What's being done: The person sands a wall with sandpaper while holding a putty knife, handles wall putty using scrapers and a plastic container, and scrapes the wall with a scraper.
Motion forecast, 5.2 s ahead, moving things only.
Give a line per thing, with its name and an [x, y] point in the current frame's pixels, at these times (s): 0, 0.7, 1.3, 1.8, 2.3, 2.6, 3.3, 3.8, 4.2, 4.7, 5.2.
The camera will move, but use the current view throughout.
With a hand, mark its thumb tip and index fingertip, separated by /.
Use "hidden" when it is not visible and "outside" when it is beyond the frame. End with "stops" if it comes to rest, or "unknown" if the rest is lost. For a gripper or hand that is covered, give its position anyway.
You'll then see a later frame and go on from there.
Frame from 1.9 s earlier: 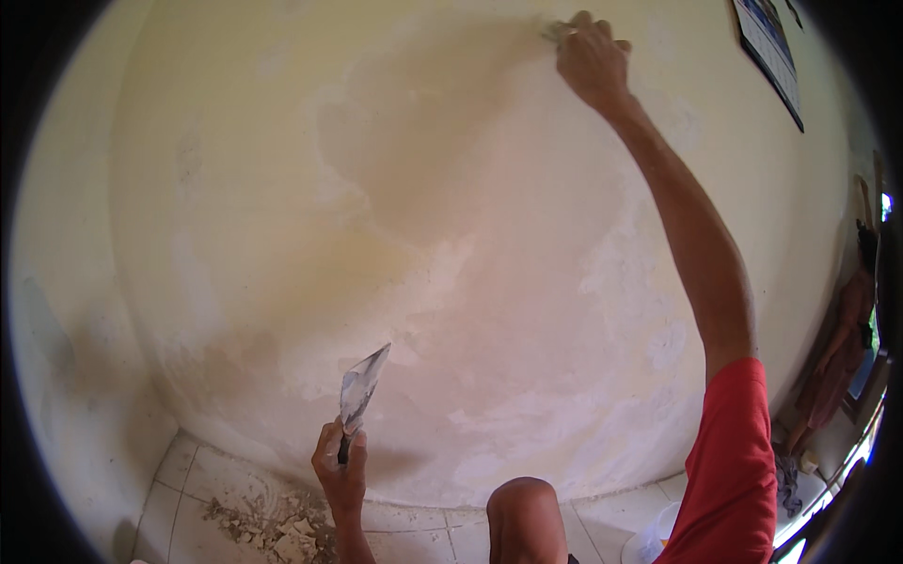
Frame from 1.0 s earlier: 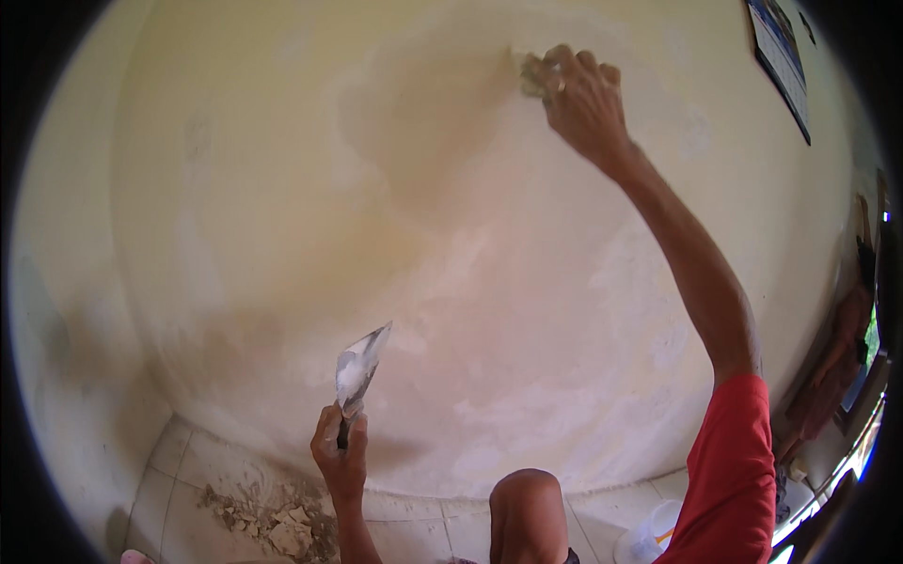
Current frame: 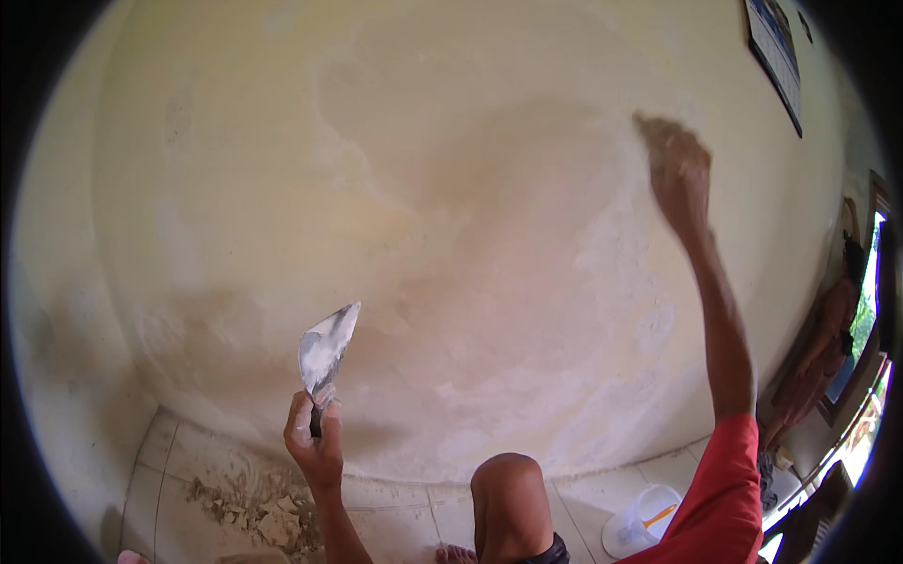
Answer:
putty knife with dark handle: [322, 364] [317, 365] [346, 392] [331, 412] [317, 402] [325, 399] [300, 361] [286, 355] [274, 357] [265, 352] [275, 357]
flat rectangular metal scraper: [652, 133] [583, 235] [406, 323] [387, 360] [416, 359] [443, 227] [362, 131] [334, 97] [355, 101] [369, 74] [363, 78]
left hand: [329, 408]/[325, 404] [334, 407]/[328, 387] [331, 434]/[336, 417] [314, 452]/[328, 442] [317, 443]/[305, 421] [320, 438]/[309, 412] [305, 406]/[285, 377] [292, 403]/[272, 375] [281, 404]/[264, 377] [270, 403]/[253, 376] [278, 404]/[264, 378]
right hand: [657, 142]/[638, 116] [598, 247]/[584, 240] [422, 303]/[404, 288] [406, 366]/[378, 362] [436, 365]/[422, 359] [470, 255]/[453, 245] [388, 127]/[350, 99] [354, 109]/[332, 78] [382, 109]/[339, 85] [384, 89]/[367, 53] [377, 102]/[357, 67]

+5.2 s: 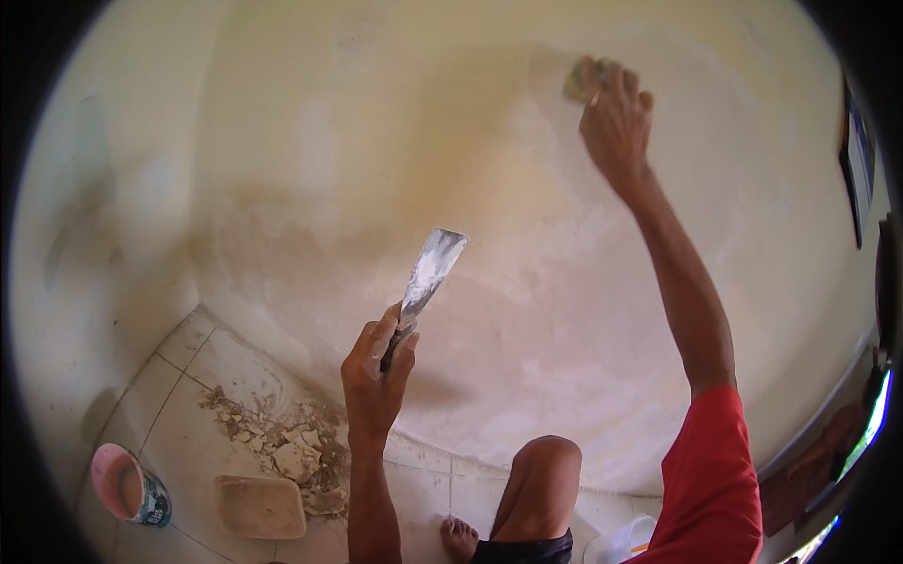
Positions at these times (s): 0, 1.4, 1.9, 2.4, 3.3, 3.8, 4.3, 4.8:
putty knife with dark handle: [422, 292] [413, 285] [416, 287] [404, 283] [339, 294] [374, 371] [377, 321] [287, 337]
flat rectangular metal scraper: [583, 80] [555, 108] [600, 58] [618, 54] [461, 327] [408, 336] [376, 356] [336, 374]
left hand: [409, 338]/[398, 309] [407, 336]/[392, 307] [407, 338]/[393, 308] [401, 333]/[386, 306] [357, 332]/[329, 318] [398, 390]/[388, 379] [371, 385]/[374, 380] [331, 407]/[335, 403]
right hand: [585, 105]/[582, 69] [575, 125]/[552, 92] [618, 79]/[592, 44] [644, 80]/[605, 47] [488, 291]/[467, 296] [443, 336]/[425, 339] [378, 365]/[353, 380] [322, 368]/[282, 382]

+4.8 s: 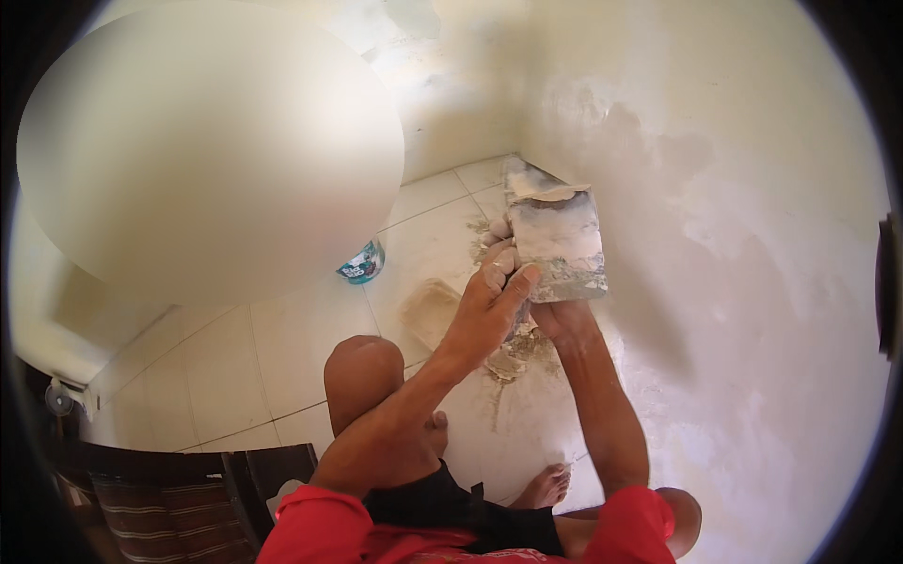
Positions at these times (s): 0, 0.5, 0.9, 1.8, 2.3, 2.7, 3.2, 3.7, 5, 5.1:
putty knife with dark handle: [533, 186] [489, 284] [483, 282] [507, 260] [488, 282] [497, 268] [489, 279] [514, 268] [564, 249] [537, 275]
flat rectangular metal scraper: [559, 245] [472, 196] [477, 200] [491, 197] [483, 205] [484, 198] [485, 206] [482, 220] [496, 283] [497, 291]
left hand: [530, 268]/[541, 270] [454, 259]/[449, 243] [457, 270]/[452, 250] [468, 258]/[469, 230] [460, 264]/[463, 243] [454, 263]/[464, 241] [460, 263]/[463, 235] [465, 260]/[467, 233] [468, 272]/[477, 257] [478, 278]/[486, 266]
right hand: [548, 230]/[508, 223] [515, 269]/[485, 296] [502, 276]/[476, 302] [524, 256]/[502, 277] [512, 273]/[485, 293] [518, 260]/[492, 286] [511, 266]/[486, 286] [530, 259]/[512, 278] [554, 279]/[549, 253] [549, 285]/[538, 253]

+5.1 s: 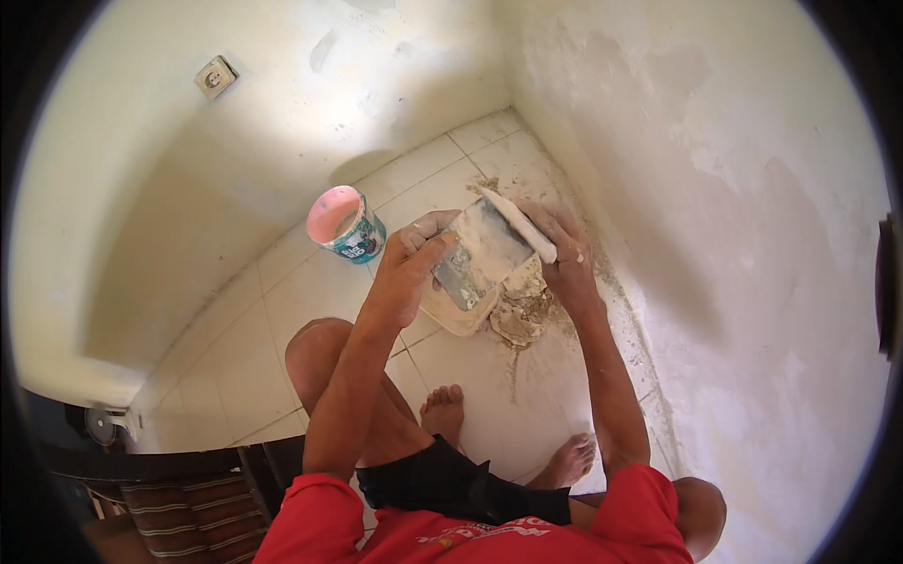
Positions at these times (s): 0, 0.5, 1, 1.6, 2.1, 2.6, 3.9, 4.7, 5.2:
putty knife with dark handle: [525, 228] [543, 258] [546, 232] [679, 186] [564, 268] [589, 292] [593, 257] [573, 252] [540, 290]
flat rectangular metal scraper: [480, 251] [504, 243] [490, 221] [453, 217] [418, 230] [457, 274] [531, 258] [498, 262] [489, 262]
left hand: [453, 239]/[466, 225] [475, 238]/[488, 222] [474, 228]/[478, 215] [431, 243]/[427, 235] [377, 244]/[378, 236] [437, 283]/[432, 279] [512, 264]/[503, 257] [469, 266]/[465, 262] [458, 262]/[457, 258]
right hand: [542, 238]/[521, 204] [550, 272]/[539, 249] [557, 279]/[558, 238] [625, 235]/[617, 217] [577, 274]/[567, 286] [589, 296]/[554, 290] [588, 287]/[599, 278] [590, 277]/[587, 263] [555, 301]/[550, 282]

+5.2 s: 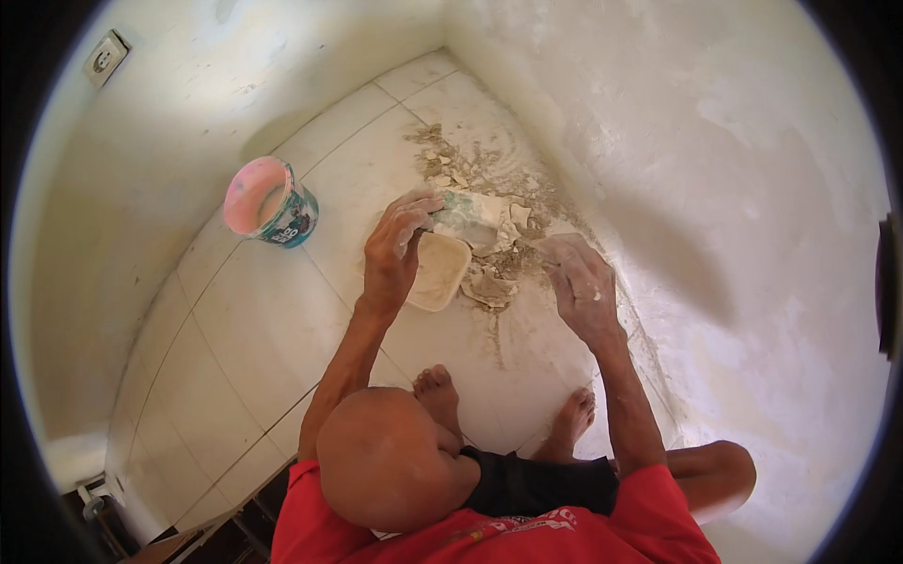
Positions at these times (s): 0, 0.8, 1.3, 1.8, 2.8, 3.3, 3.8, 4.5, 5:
putty knife with dark handle: [536, 245] [551, 208] [509, 248] [527, 243] [498, 254] [527, 247] [494, 250] [537, 238] [554, 235]
flat rectangular metal scraper: [466, 220] [487, 247] [481, 240] [492, 237] [472, 243] [495, 231] [467, 240] [478, 240] [489, 240]
left hand: [425, 225]/[427, 221] [469, 250]/[462, 231] [481, 246]/[476, 240] [482, 244]/[476, 244] [482, 242]/[478, 246] [479, 243]/[476, 243] [479, 242]/[475, 244] [458, 236]/[457, 226] [465, 236]/[462, 222]
right hand: [554, 256]/[549, 236] [531, 234]/[537, 224] [516, 247]/[499, 258] [541, 241]/[531, 251] [520, 253]/[508, 268] [523, 252]/[510, 262] [517, 253]/[504, 264] [552, 253]/[551, 225] [573, 252]/[571, 228]

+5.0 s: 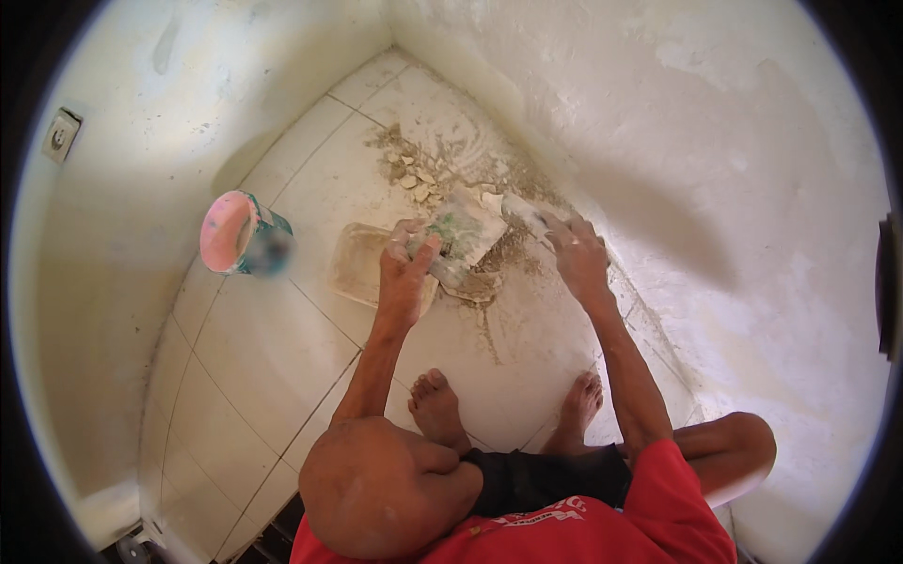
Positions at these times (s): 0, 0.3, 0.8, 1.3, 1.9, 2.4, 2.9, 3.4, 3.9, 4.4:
putty knife with dark handle: [529, 219] [510, 239] [520, 251] [598, 163] [546, 238] [582, 171] [503, 208] [457, 224] [394, 266] [373, 277]
flat rectangular metal scraper: [460, 237] [455, 242] [449, 219] [478, 286] [451, 328] [421, 284] [398, 280] [312, 331] [332, 337] [355, 341]
left hand: [434, 238]/[429, 223] [431, 240]/[432, 224] [429, 232]/[424, 217] [454, 296]/[446, 285] [424, 326]/[425, 322] [402, 299]/[382, 304] [385, 294]/[359, 284] [285, 344]/[270, 341] [311, 299]/[309, 297] [341, 296]/[338, 290]
right hand: [552, 233]/[546, 210] [536, 229]/[541, 250] [541, 261]/[533, 273] [591, 205]/[588, 192] [562, 255]/[554, 257] [603, 227]/[602, 189] [524, 249]/[518, 240] [481, 245]/[476, 235] [429, 273]/[422, 253] [387, 260]/[394, 257]

